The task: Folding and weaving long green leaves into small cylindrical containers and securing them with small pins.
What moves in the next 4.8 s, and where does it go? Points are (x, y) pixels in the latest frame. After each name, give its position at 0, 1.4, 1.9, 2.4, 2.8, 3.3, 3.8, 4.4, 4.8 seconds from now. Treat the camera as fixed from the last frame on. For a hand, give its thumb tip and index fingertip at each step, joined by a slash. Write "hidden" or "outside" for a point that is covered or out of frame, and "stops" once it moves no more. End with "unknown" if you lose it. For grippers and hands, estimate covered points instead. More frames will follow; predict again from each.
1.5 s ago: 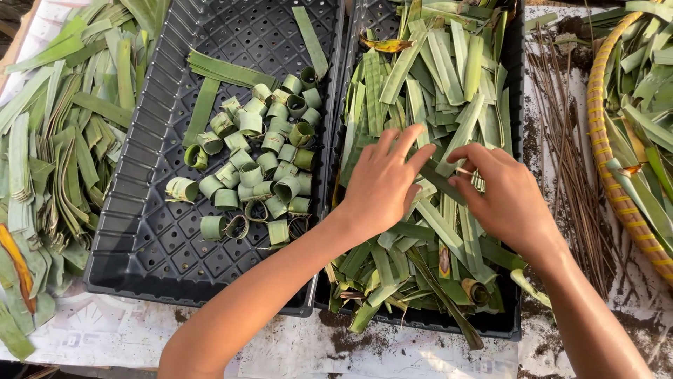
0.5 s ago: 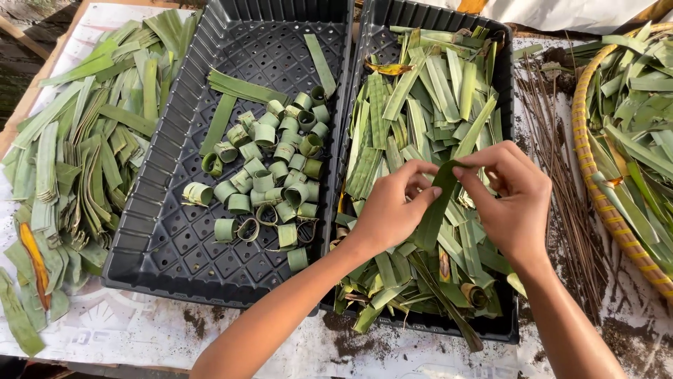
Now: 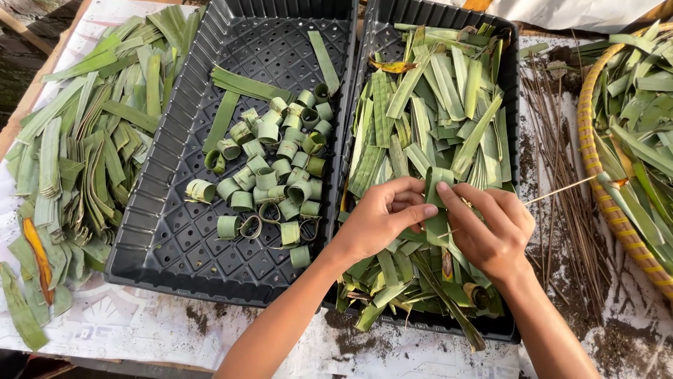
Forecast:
green leaf strip: (437, 202) (427, 208) (437, 204) (449, 198) (446, 200) (442, 198) (427, 192) (428, 196) (432, 202)
thin wooden stick: (519, 205) (500, 214) hidden hidden hidden (512, 219) (499, 244) (497, 250) (505, 254)
left hand: (433, 208)/(434, 200) (418, 201)/(432, 192) (421, 207)/(439, 198) (437, 213)/(442, 199) (432, 207)/(438, 203) (434, 208)/(442, 200) (414, 198)/(420, 189) (425, 208)/(430, 210) (428, 216)/(435, 223)
right hand: (463, 196)/(441, 193) (427, 230)/(428, 207) (439, 208)/(453, 212) (449, 204)/(458, 218) (442, 204)/(452, 217) (459, 203)/(467, 199) (444, 206)/(432, 211) (446, 215)/(438, 226) (446, 221)/(442, 240)

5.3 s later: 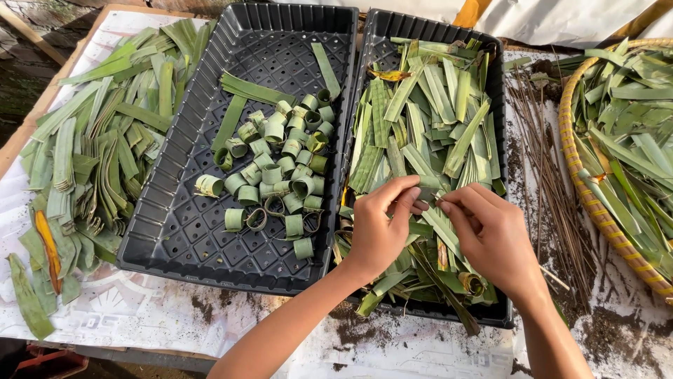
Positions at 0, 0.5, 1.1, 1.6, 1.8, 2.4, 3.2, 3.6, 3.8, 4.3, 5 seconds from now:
green leaf strip: (429, 188) (424, 196) (425, 201) (427, 195) (428, 194) (438, 208) (411, 179) (404, 178) (403, 180) (411, 180) (407, 189)
thin wooden stick: (503, 242) (496, 231) (491, 233) (487, 235) (488, 235) hidden hidden (486, 229) (487, 232) (465, 210) (439, 182)
left hand: (415, 186)/(425, 185) (412, 191)/(424, 188) (417, 194)/(428, 194) (420, 199)/(428, 199) (421, 200)/(426, 200) (436, 222)/(441, 215) (410, 189)/(415, 185) (403, 187)/(405, 191) (402, 189)/(404, 191) (405, 183)/(419, 182) (390, 187)/(408, 189)
right hand: (448, 200)/(443, 208) (442, 204)/(437, 196) (443, 202)/(437, 209) (436, 202)/(435, 211) (437, 203)/(436, 212) (437, 224)/(449, 217) (437, 204)/(431, 212) (438, 202)/(440, 201) (436, 197)/(431, 199) (438, 186)/(429, 189) (414, 193)/(418, 193)

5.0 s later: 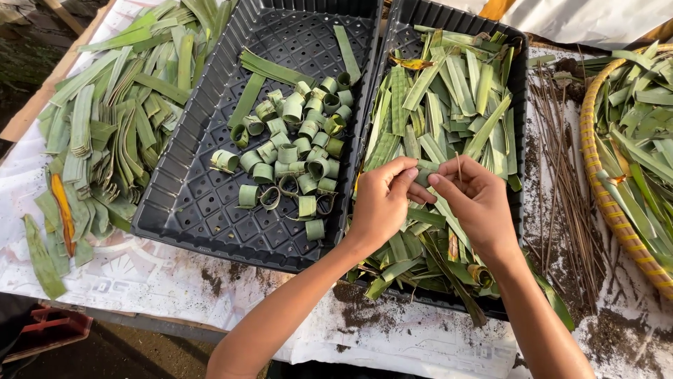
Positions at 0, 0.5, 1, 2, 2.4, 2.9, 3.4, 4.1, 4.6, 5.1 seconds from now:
green leaf strip: (427, 174) (342, 164) (266, 141) hidden hidden hidden hidden hidden hidden hidden
green leaf strip: hidden hidden hidden (441, 160) (451, 147) (445, 158) (465, 182) (453, 174) (443, 186) (440, 175)
thin wooden stick: (460, 168) (378, 157) (339, 144) (434, 233) stops
left hand: (410, 171)/(428, 174) (332, 167)/(338, 158) (267, 151)/(262, 126) (429, 173)/(433, 164) (455, 160)/(447, 158) (441, 152)/(447, 159) (459, 183)/(465, 189) (448, 174)/(452, 176) (431, 177)/(446, 187) (434, 169)/(446, 170)
right hand: (433, 178)/(437, 179) (354, 167)/(353, 166) (330, 160)/(319, 159) (445, 177)/(449, 162) (464, 151)/(461, 153) (467, 153)/(465, 130) (481, 144)/(482, 133) (478, 165)/(462, 155) (455, 179)/(446, 167) (432, 200)/(438, 171)

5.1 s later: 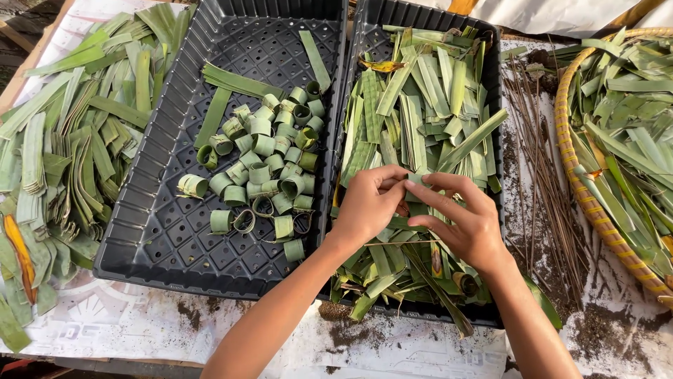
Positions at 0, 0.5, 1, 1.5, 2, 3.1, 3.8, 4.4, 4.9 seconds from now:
green leaf strip: (414, 187) (423, 182) (435, 175) (428, 179) (401, 157) (405, 164) (409, 170) (416, 181) (413, 191)
thin wooden stick: (412, 242) (412, 242) (412, 242) (412, 242) (412, 242) (462, 212) (478, 214) (492, 215) (479, 227)
left hand: (408, 181)/(421, 181) (414, 185)/(425, 189) (426, 187)/(432, 178) (416, 187)/(424, 185) (395, 170)/(397, 170) (398, 171)/(398, 170) (411, 178)/(411, 177) (405, 178)/(418, 176) (405, 186)/(419, 186)
right hand: (407, 215)/(411, 186) (417, 182)/(431, 199) (431, 176)/(440, 197) (422, 181)/(431, 200) (400, 225)/(398, 213) (430, 189)/(411, 187) (427, 187)/(422, 201) (432, 190)/(428, 197) (428, 197)/(424, 210)

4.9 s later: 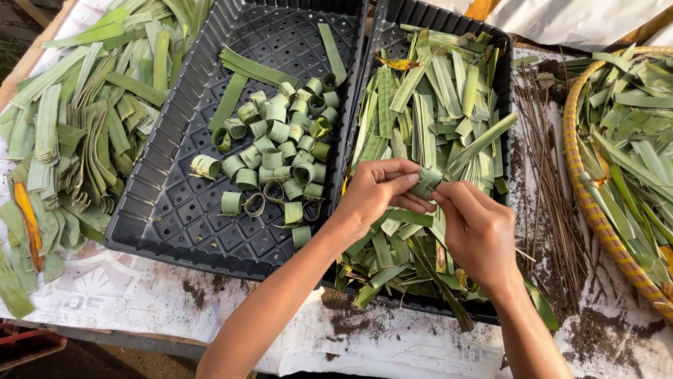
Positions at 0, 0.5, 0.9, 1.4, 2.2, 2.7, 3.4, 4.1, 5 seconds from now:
green leaf strip: (426, 183) (437, 185) (436, 181) (440, 178) (439, 189) (428, 177) (429, 174) (438, 169) hidden
thin wooden stick: (486, 224) hidden hidden hidden hidden (517, 209) hidden hidden (282, 123)
left hand: (418, 179)/(431, 179) (425, 182)/(439, 182) (423, 185)/(440, 177) (423, 183)/(440, 169) (429, 195)/(440, 194) (412, 182)/(422, 185) (432, 186)/(433, 185) (426, 174)/(426, 159) (222, 164)/(232, 138)
right hand: (441, 189)/(435, 202) (450, 192)/(445, 205) (445, 189)/(442, 203) (444, 186)/(442, 201) (440, 201)/(442, 222) (455, 186)/(448, 198) (468, 167)/(462, 178) (448, 179)/(444, 178) (266, 133)/(259, 140)

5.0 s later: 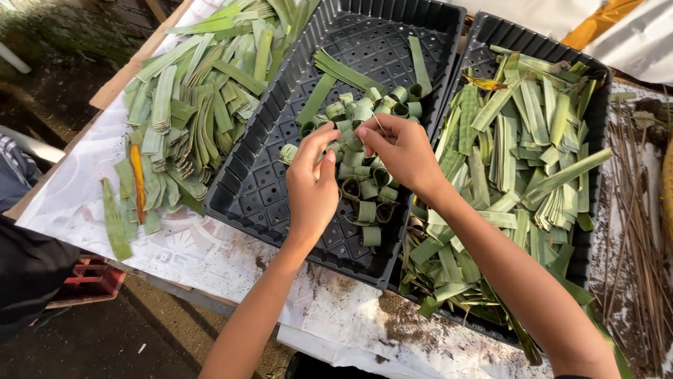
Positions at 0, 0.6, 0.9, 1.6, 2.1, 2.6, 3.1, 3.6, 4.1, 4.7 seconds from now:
green leaf strip: hidden (488, 216) (508, 209) (516, 140) (521, 149) (523, 176) (552, 195) (536, 215) (526, 215) (518, 220)
thin wooden stick: (379, 124) (526, 255) (502, 260) stops
left hand: (326, 155)/(339, 132) (452, 211)/(465, 213) (492, 203)/(499, 203) (501, 184)/(511, 164) (511, 173)/(505, 172) (500, 185)/(497, 185) (508, 215)/(517, 207) (522, 221)/(530, 224) (517, 211)/(522, 219) (502, 216)/(510, 224)
right hand: (366, 132)/(357, 137) (482, 239)/(478, 231) (512, 225)/(503, 219) (530, 182)/(525, 181) (529, 192)/(510, 195) (545, 174)/(557, 160) (587, 168)/(607, 146) (571, 192)/(575, 198) (557, 212)/(536, 212) (537, 211)/(547, 198)

